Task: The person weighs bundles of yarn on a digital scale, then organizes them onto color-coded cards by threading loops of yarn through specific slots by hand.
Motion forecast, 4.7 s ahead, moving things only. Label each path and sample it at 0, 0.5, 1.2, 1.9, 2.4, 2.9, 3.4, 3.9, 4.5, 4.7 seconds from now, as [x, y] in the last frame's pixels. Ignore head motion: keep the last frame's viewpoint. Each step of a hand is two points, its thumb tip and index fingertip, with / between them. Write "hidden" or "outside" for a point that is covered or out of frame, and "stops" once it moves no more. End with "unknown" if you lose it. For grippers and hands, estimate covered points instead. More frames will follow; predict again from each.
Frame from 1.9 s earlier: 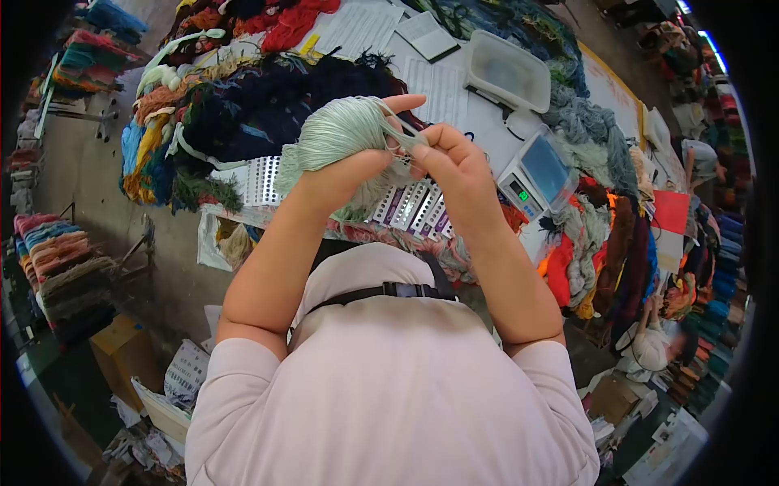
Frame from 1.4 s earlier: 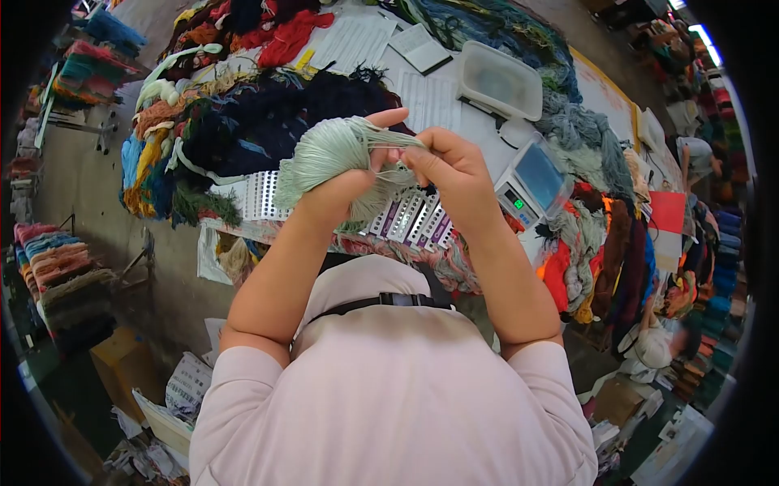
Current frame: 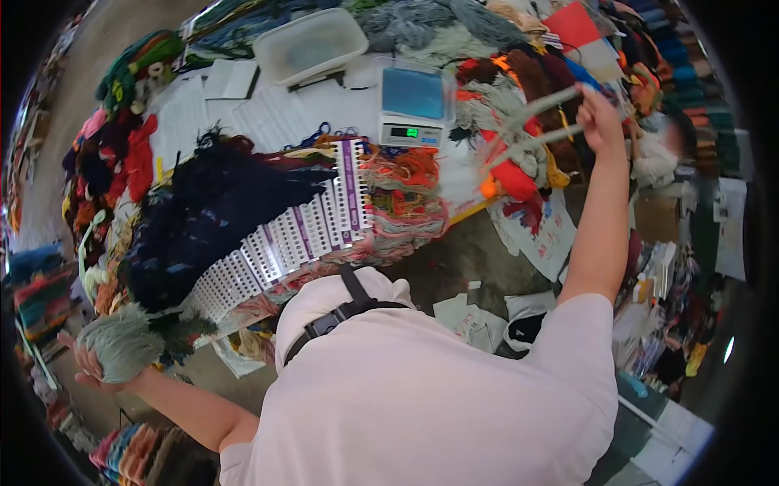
large pale green yarn skein: [124, 340] [213, 283] [222, 268] [214, 278] [129, 395] [178, 331] [181, 326] [188, 321] [166, 317] [182, 316]
small pale green yarn bundle: [529, 124] [468, 37] [411, 96] [412, 97] [448, 116] [225, 238] [218, 254] [217, 258] [202, 278] [205, 275]
left hand: [80, 377]/[63, 342] [157, 299]/[166, 309] [167, 281]/[171, 287] [148, 305]/[154, 310] [94, 450]/[94, 448] [189, 294]/[190, 290] [193, 290]/[195, 289] [195, 287]/[200, 288] [166, 303]/[168, 300] [195, 297]/[190, 293]
right hand: [587, 88]/[579, 87] outside [439, 151]/[435, 153] [440, 130]/[440, 132] [508, 97]/[508, 94] [200, 262]/[204, 262] [193, 284]/[197, 284] [194, 291]/[193, 286] [195, 289]/[188, 284] [189, 292]/[181, 283]

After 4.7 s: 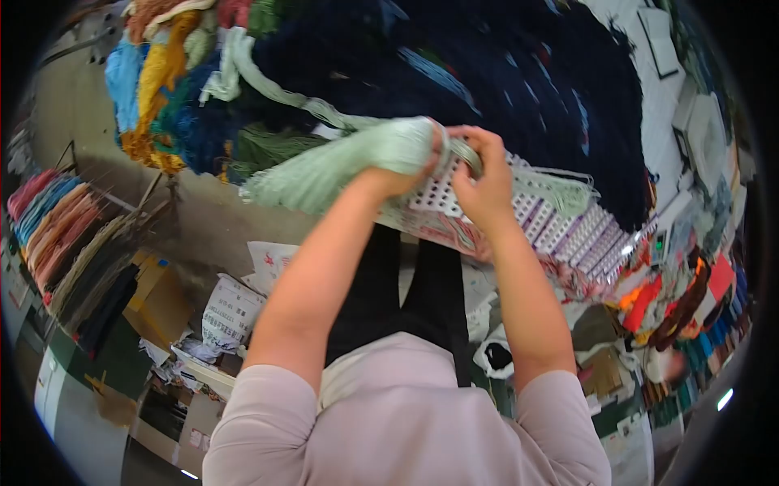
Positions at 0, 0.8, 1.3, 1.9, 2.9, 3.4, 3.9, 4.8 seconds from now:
large pale green yarn skein: [359, 156] [316, 167] [202, 143] [304, 403] [225, 281] [307, 176] [354, 158] [326, 144]
small pale green yarn bundle: [523, 180] [392, 129] [298, 107] [314, 69] stops
small pale green yarn bundle: hidden hidden hidden hidden [556, 223] [637, 223] [579, 173] [550, 165]
left hand: [437, 160]/[437, 147] [309, 124]/[303, 128] [151, 99]/[153, 106] [156, 404]/[344, 182] [113, 274]/[123, 267] [390, 153]/[396, 144] [451, 141]/[452, 139] [376, 107]/[384, 107]
right hand: [460, 158]/[463, 130] [471, 132]/[476, 130] [443, 149]/[450, 133] [433, 314]/[438, 278] [681, 290]/[680, 290] [593, 215]/[588, 192] [464, 137]/[465, 139] [471, 156]/[474, 146]

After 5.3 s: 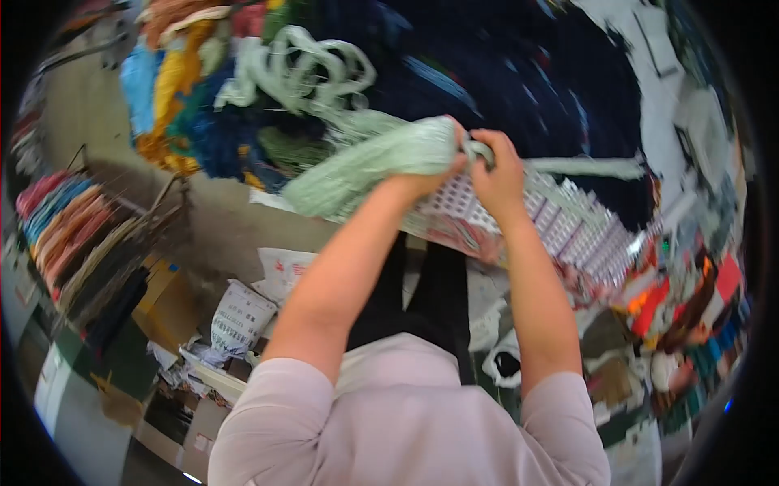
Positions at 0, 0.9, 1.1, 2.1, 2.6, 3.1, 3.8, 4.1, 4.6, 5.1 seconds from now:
large pale green yarn skein: [383, 156] [333, 170] [335, 170] [214, 181] outside outside [180, 338] [318, 171] [381, 110] [367, 143]
small pale green yarn bundle: [542, 168] [418, 131] [417, 132] [343, 78] hidden hidden hidden hidden hidden hidden
small pale green yarn bundle: hidden hidden hidden hidden hidden hidden hidden [639, 246] [598, 208] [585, 201]
left hand: [462, 160]/[458, 146] [338, 125]/[331, 129] [337, 128]/[330, 133] [157, 123]/[166, 97] unknown
right hand: [478, 159]/[477, 138] [491, 136]/[493, 134] [489, 134]/[491, 128] [483, 155]/[486, 144] outside outside [694, 364]/[694, 356] [587, 199]/[571, 187] [517, 170]/[505, 167] [484, 148]/[483, 146]

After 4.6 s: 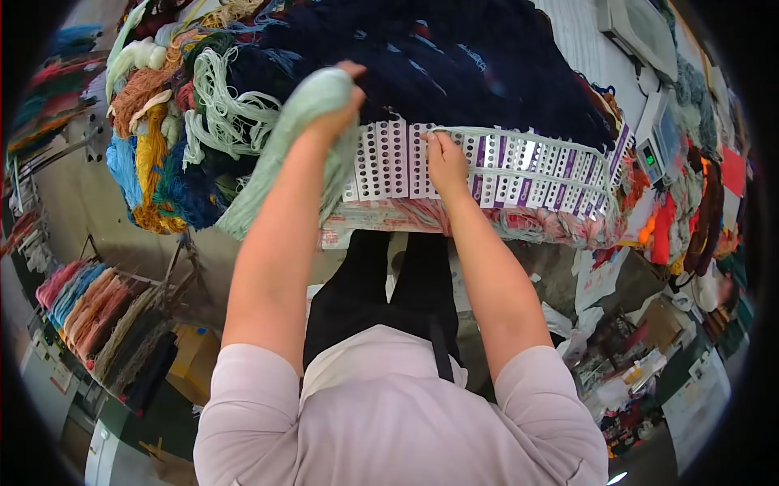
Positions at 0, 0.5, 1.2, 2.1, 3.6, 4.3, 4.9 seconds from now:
large pale green yarn skein: [292, 131] [298, 162] [303, 163] [284, 154] [259, 181] [223, 196] [198, 223]
small pale green yarn bundle: [523, 136] [500, 133] [481, 135] [448, 140] [301, 135] [191, 101] hidden
left hand: [355, 92]/[362, 70] [373, 139]/[377, 131] [378, 131]/[377, 132] [334, 121]/[337, 111] [217, 147]/[222, 151] [170, 172]/[222, 96] [159, 229]/[209, 223]
right hand: [433, 136]/[425, 138] [391, 128]/[393, 128] [393, 138]/[392, 132] [406, 137]/[400, 112] [394, 132]/[396, 120] [338, 140]/[336, 124] [287, 187]/[297, 185]

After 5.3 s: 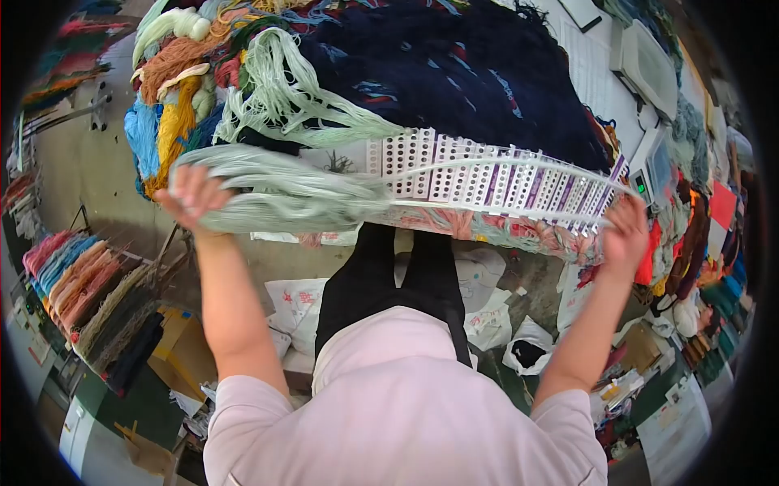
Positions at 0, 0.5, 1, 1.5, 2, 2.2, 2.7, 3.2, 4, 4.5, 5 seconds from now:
large pale green yarn skein: [274, 188] [336, 155] [353, 153] [330, 149] [370, 150] [369, 149] [339, 173] [290, 152] [344, 180] [281, 182] [370, 158]
small pale green yarn bundle: [536, 166] [555, 161] [516, 148] [434, 136] [486, 153] [487, 153] [402, 132] [339, 118] [311, 69] hidden hidden
small pale green yarn bundle: hidden hidden hidden hidden hidden hidden hidden hidden [376, 155] [612, 236] [531, 159]
left hand: [159, 196]/[180, 198] [407, 131]/[409, 125] [427, 137]/[432, 141] [351, 112]/[354, 110] [432, 145]/[426, 135] [431, 146]/[425, 134] [331, 137]/[327, 142] [225, 109]/[227, 114] [285, 162]/[377, 94] [147, 180]/[155, 170] [442, 145]/[443, 142]
right hand: [639, 206]/[635, 204] [501, 156]/[498, 150] [437, 140]/[436, 139] [437, 144]/[437, 137] [449, 147]/[449, 128] [438, 145]/[435, 133] [457, 128]/[459, 127] [431, 140]/[435, 126] [390, 170]/[395, 156] [685, 279]/[681, 285] [459, 140]/[458, 139]

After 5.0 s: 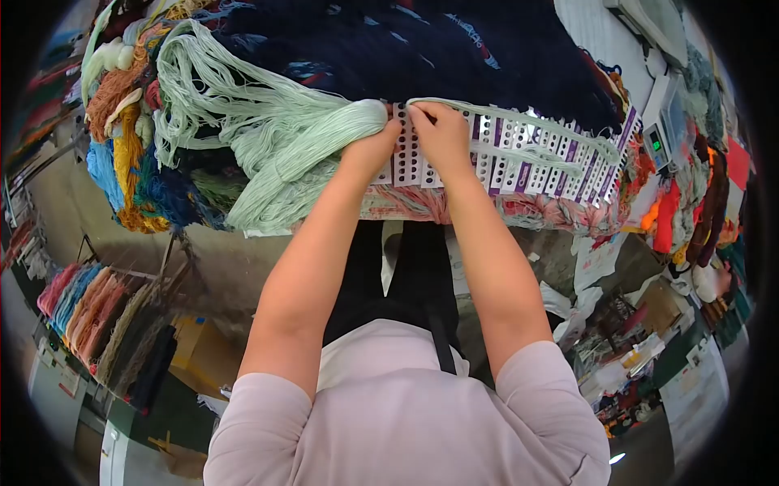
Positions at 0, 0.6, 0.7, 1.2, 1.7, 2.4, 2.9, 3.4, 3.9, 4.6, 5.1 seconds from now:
large pale green yarn skein: [310, 152] [312, 148] [312, 147] [278, 142] [321, 140] [257, 154] [260, 156] [284, 162] [284, 162] [263, 164] [234, 161]
small pale green yarn bundle: [517, 122] [497, 117] [498, 118] [411, 115] [459, 128] [352, 115] [338, 118] [358, 114] [346, 119] [302, 110] [273, 109]
left hand: [396, 118]/[399, 114] [399, 112]/[400, 119] [384, 109]/[383, 116] [318, 98]/[335, 98] [405, 132]/[389, 118] [274, 134]/[266, 122] [278, 136]/[278, 130] [286, 130]/[284, 125] [268, 132]/[267, 126] [204, 141]/[215, 144] [144, 132]/[160, 134]
right hand: [416, 109]/[417, 108] [411, 123]/[409, 114] [414, 123]/[414, 112] [425, 124]/[424, 110] [415, 127]/[406, 108] [427, 121]/[424, 115] [402, 116]/[394, 106] [418, 107]/[418, 103] [411, 115]/[407, 104] [403, 111]/[403, 103] [414, 114]/[406, 90]

